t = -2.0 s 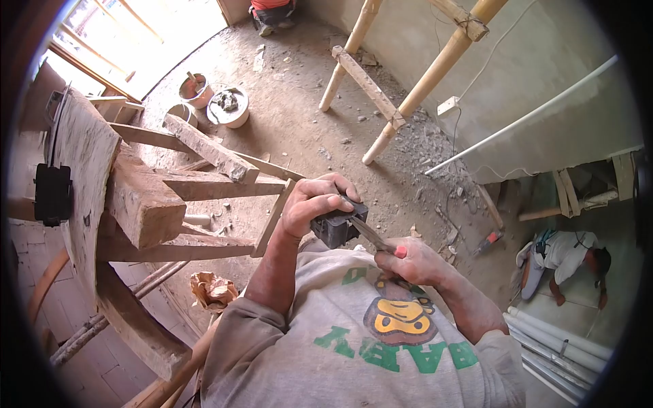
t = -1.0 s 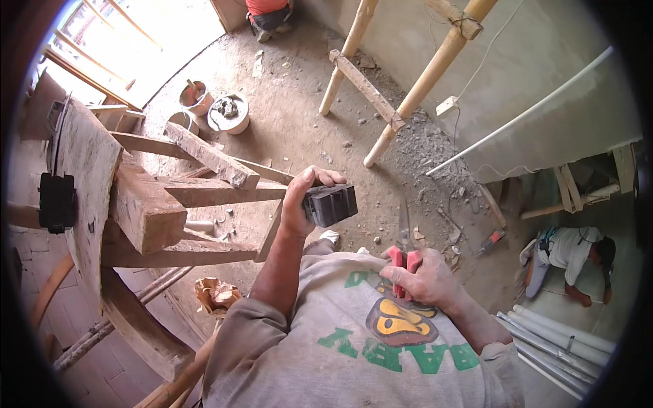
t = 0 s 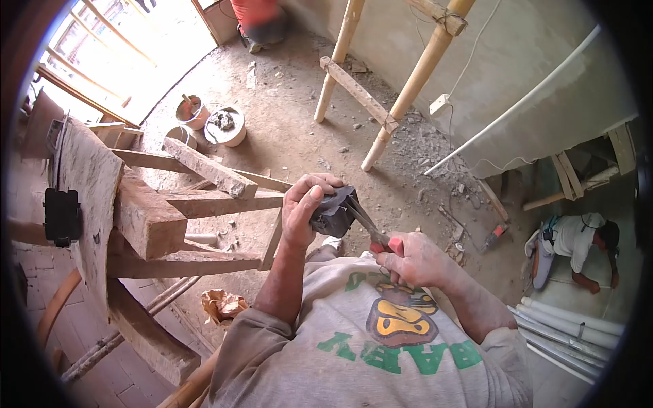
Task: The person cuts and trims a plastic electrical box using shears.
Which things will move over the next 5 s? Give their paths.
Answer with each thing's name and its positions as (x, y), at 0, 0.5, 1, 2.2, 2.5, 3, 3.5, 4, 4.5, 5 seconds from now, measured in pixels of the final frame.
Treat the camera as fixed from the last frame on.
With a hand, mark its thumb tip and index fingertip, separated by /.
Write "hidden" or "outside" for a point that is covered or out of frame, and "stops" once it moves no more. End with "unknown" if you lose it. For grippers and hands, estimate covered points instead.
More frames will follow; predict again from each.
black plastic electrical box: (335, 212) (331, 218) (337, 217) (323, 215) (324, 217) (339, 232) (344, 245) (330, 243) (336, 237) (336, 236)
red-handled shears: (379, 239) (379, 241) (381, 240) (400, 223) (393, 236) (400, 226) (392, 239) (378, 253) (385, 248) (383, 248)
left hand: (317, 190)/(332, 193) (322, 196)/(332, 203) (324, 195)/(336, 202) (290, 174)/(323, 195) (293, 175)/(325, 198) (325, 182)/(348, 219) (329, 200)/(352, 230) (327, 211)/(339, 224) (331, 208)/(341, 215) (330, 209)/(340, 212)
right hand: (381, 258)/(379, 253) (374, 257)/(391, 267) (372, 253)/(384, 268) (392, 246)/(392, 226) (384, 262)/(378, 246) (417, 228)/(414, 226) (404, 247)/(404, 245) (388, 262)/(389, 259) (392, 259)/(400, 258) (384, 261)/(398, 266)

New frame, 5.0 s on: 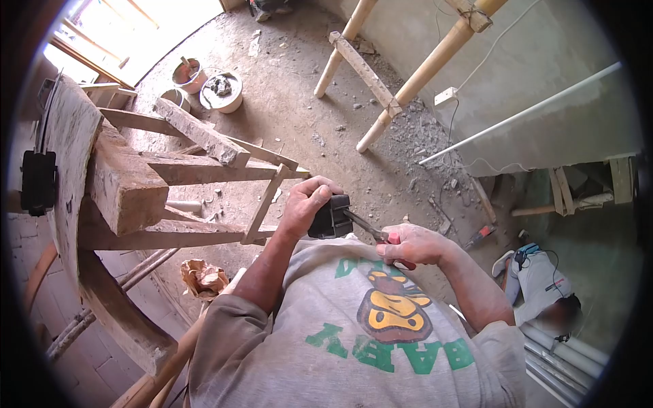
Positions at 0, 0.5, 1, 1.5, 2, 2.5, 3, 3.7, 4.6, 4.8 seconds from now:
black plastic electrical box: (331, 217) (331, 226) (320, 202) (332, 213) (325, 207) (337, 208) (341, 204) (334, 205) (333, 199) (340, 200)
red-handled shears: (379, 236) (394, 222) (399, 219) (388, 232) (387, 223) (397, 197) (392, 193) (388, 198) (397, 187) (400, 184)
left hand: (327, 187)/(337, 192) (355, 204)/(339, 207) (290, 174)/(323, 175) (314, 185)/(337, 184) (305, 169)/(331, 179) (321, 163)/(342, 179) (320, 162)/(341, 175) (313, 165)/(333, 176) (305, 154)/(336, 168) (316, 156)/(342, 172)
right hand: (379, 249)/(391, 256) (385, 231)/(399, 230) (380, 235)/(383, 235) (392, 249)/(391, 233) (392, 245)/(385, 232) (408, 212)/(422, 171) (402, 200)/(418, 172) (400, 204)/(405, 190) (406, 203)/(413, 163) (414, 199)/(419, 157)

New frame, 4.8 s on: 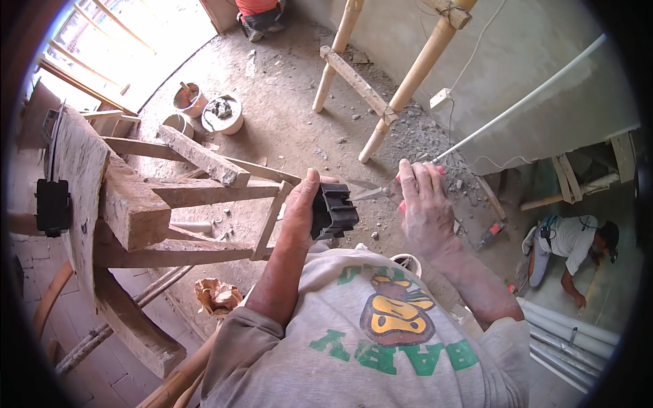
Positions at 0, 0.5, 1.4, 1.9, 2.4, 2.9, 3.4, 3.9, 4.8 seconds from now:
red-handled shears: (390, 191) (387, 195) (387, 189) (388, 196) (394, 199) (400, 205) (386, 208) (385, 221) (386, 212)
left hand: (306, 171)/(334, 184) (310, 167)/(332, 183) (314, 165)/(337, 181) (300, 168)/(327, 175) (308, 185)/(328, 184) (311, 180)/(330, 184) (338, 192)/(343, 193) (345, 198)/(344, 199) (322, 180)/(325, 189)
right hand: (406, 204)/(405, 162) (399, 205)/(407, 178) (400, 203)/(403, 166) (396, 211)/(401, 175) (404, 211)/(407, 179) (417, 211)/(409, 178) (403, 205)/(391, 174) (404, 222)/(398, 196) (404, 212)/(405, 193)

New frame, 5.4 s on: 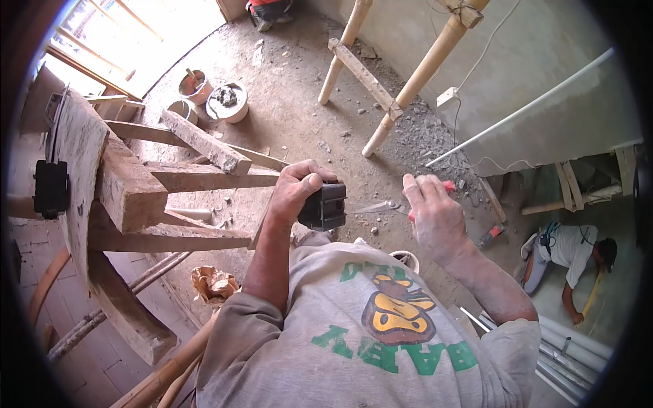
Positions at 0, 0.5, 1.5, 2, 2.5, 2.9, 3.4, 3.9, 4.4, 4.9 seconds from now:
black plastic electrical box: (323, 206) (322, 206) (332, 216) (334, 217) (334, 238) (333, 215) (352, 214) (349, 220) (345, 217) (342, 213)
red-handled shears: (397, 204) (389, 205) (383, 213) (384, 215) (388, 237) (406, 215) (406, 213) (399, 223) (395, 229) (393, 229)
left hand: (320, 179)/(331, 180) (324, 172)/(333, 185) (354, 193)/(345, 195) (353, 193)/(344, 199) (347, 218)/(342, 226) (333, 192)/(339, 191) (359, 197)/(361, 194) (368, 206)/(368, 205) (372, 202)/(366, 204) (379, 204)/(362, 202)
right hand: (411, 211)/(410, 181) (411, 199)/(402, 169) (405, 207)/(401, 192) (399, 207)/(401, 196) (400, 236)/(403, 225) (418, 213)/(418, 198) (420, 211)/(419, 197) (411, 226)/(409, 213) (408, 233)/(408, 221) (403, 236)/(406, 227)

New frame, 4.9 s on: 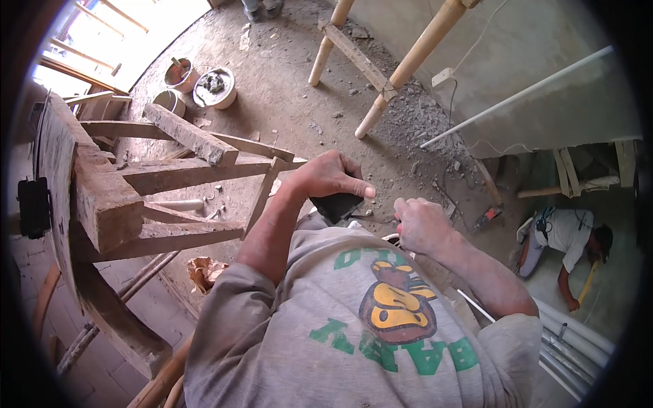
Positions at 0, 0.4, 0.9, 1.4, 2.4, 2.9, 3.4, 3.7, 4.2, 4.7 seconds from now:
black plastic electrical box: (336, 205) (328, 172) (323, 187) (313, 193) (327, 205) (323, 213) (323, 208) (312, 185) (309, 194) (285, 190)
red-handled shears: (390, 219) (402, 196) (390, 212) (380, 229) (387, 223) (381, 230) (382, 225) (393, 212) (392, 230) (387, 223)
left hand: (375, 195)/(356, 192) (336, 139)/(335, 149) (307, 150)/(333, 160) (290, 156)/(324, 165) (336, 170)/(342, 187) (338, 183)/(344, 199) (347, 179)/(343, 189) (321, 149)/(327, 162) (300, 157)/(325, 171) (256, 135)/(325, 149)
right hand: (401, 226)/(403, 217) (393, 201)/(408, 200) (389, 240)/(394, 226) (387, 261)/(385, 243) (418, 229)/(420, 227) (411, 241)/(410, 228) (398, 229)/(410, 227) (392, 225)/(409, 221) (378, 257)/(388, 253) (397, 237)/(389, 210)

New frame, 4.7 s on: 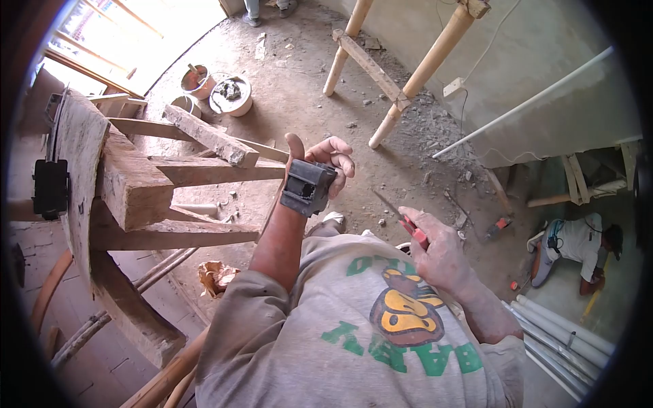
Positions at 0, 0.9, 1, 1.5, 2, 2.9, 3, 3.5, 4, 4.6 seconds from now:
black plastic electrical box: (307, 188) (344, 204) (343, 204) (348, 211) (349, 199) (356, 190) (358, 191) (362, 190) (367, 202) (378, 210)
red-handled shears: (404, 221) (392, 199) (390, 199) (388, 209) (405, 195) (425, 207) (426, 206) (430, 229) (422, 225) (418, 220)
left hand: (281, 135)/(346, 150) (364, 162)/(367, 185) (366, 162)/(367, 185) (384, 183)/(374, 195) (354, 152)/(370, 183) (348, 159)/(360, 157) (346, 159)/(361, 159) (344, 160)/(367, 167) (391, 191)/(380, 181) (421, 200)/(384, 184)
right hand: (413, 234)/(406, 208) (415, 195)/(408, 173) (416, 192)/(409, 173) (408, 193)/(413, 185) (420, 185)/(429, 181) (413, 216)/(422, 218) (414, 219)/(418, 221) (422, 246)/(421, 228) (430, 240)/(434, 231) (423, 236)/(427, 228)

